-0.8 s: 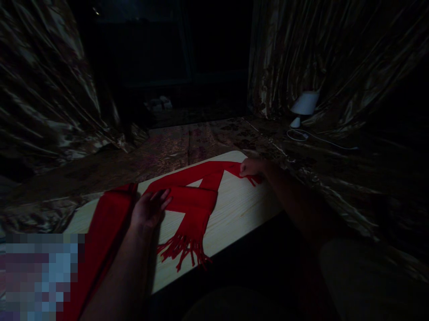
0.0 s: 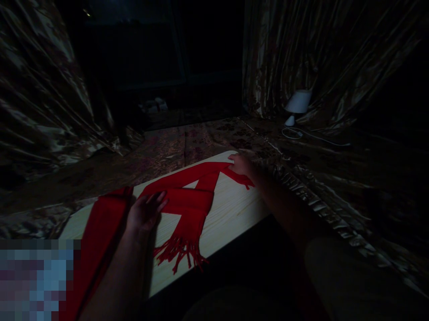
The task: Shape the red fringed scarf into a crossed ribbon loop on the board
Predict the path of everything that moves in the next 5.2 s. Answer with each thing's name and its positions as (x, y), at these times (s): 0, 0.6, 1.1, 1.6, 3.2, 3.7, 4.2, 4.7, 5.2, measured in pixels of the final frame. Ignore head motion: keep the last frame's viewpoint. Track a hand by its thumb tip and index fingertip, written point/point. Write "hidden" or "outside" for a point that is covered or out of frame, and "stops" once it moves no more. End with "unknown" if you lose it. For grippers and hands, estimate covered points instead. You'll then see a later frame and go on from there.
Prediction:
left hand: (150, 197)/(148, 198) (150, 197)/(148, 199) (150, 197)/(148, 198) (150, 196)/(149, 197) (151, 196)/(150, 196) (157, 195)/(155, 193) (171, 199)/(172, 193) (182, 205)/(181, 191) (175, 201)/(174, 191)
right hand: (230, 166)/(228, 160) (218, 169)/(216, 162) (213, 166)/(219, 167) (210, 166)/(218, 166) (225, 178)/(224, 177) (219, 181)/(222, 167) (214, 185)/(212, 177) (210, 191)/(208, 182) (212, 190)/(210, 182)

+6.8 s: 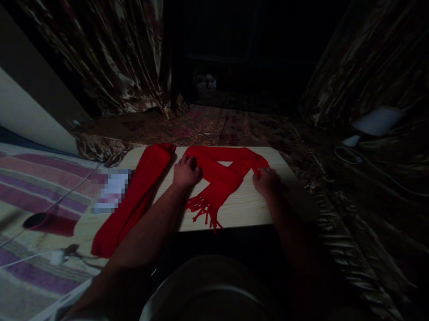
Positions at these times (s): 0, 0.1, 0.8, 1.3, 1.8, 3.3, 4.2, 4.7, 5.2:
left hand: (198, 167)/(193, 157) (198, 167)/(193, 157) (214, 178)/(217, 167) (210, 180)/(217, 172) (212, 181)/(217, 172) (210, 176)/(212, 172) (214, 179)/(215, 171) stops
right hand: (256, 174)/(257, 170) (256, 174)/(257, 170) (256, 175)/(257, 171) (256, 174)/(256, 168) (235, 169)/(229, 167) (268, 162)/(275, 148) (262, 167)/(261, 166) (274, 160)/(278, 152) (290, 156)/(290, 151)

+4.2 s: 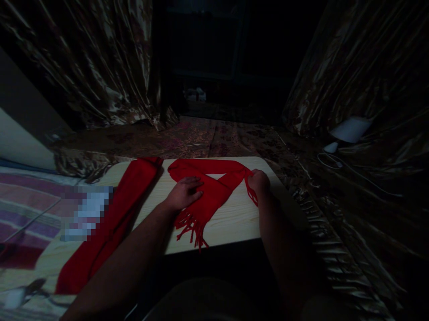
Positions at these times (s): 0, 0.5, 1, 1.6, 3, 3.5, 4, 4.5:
left hand: (202, 192)/(204, 184) (202, 193)/(204, 183) (202, 191)/(203, 185) (190, 181)/(191, 173) (199, 182)/(201, 176) (204, 192)/(206, 180) (210, 200)/(210, 184) (214, 196)/(207, 194)
right hand: (251, 176)/(250, 176) (261, 170)/(264, 161) (276, 165)/(276, 160) (217, 184)/(220, 170) (224, 187)/(215, 173) (258, 167)/(268, 159) (260, 164)/(274, 162) (256, 173)/(265, 166)

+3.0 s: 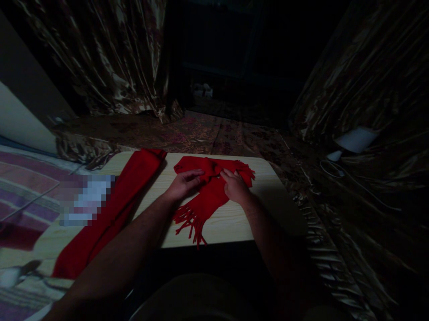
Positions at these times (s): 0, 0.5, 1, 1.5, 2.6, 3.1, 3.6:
red fringed scarf: (213, 187) (218, 187) (219, 188) (222, 190) (223, 189) (209, 197) (203, 193)
left hand: (203, 179)/(204, 173) (207, 189)/(210, 178) (212, 197)/(213, 182) (216, 194)/(209, 191) (212, 194)/(208, 191) (174, 157)/(187, 160) (190, 172)/(186, 166)
right hand: (226, 185)/(218, 171) (262, 168)/(274, 161) (265, 166)/(278, 165) (259, 175)/(268, 169) (268, 166)/(273, 159) (201, 173)/(200, 166) (211, 187)/(205, 180)

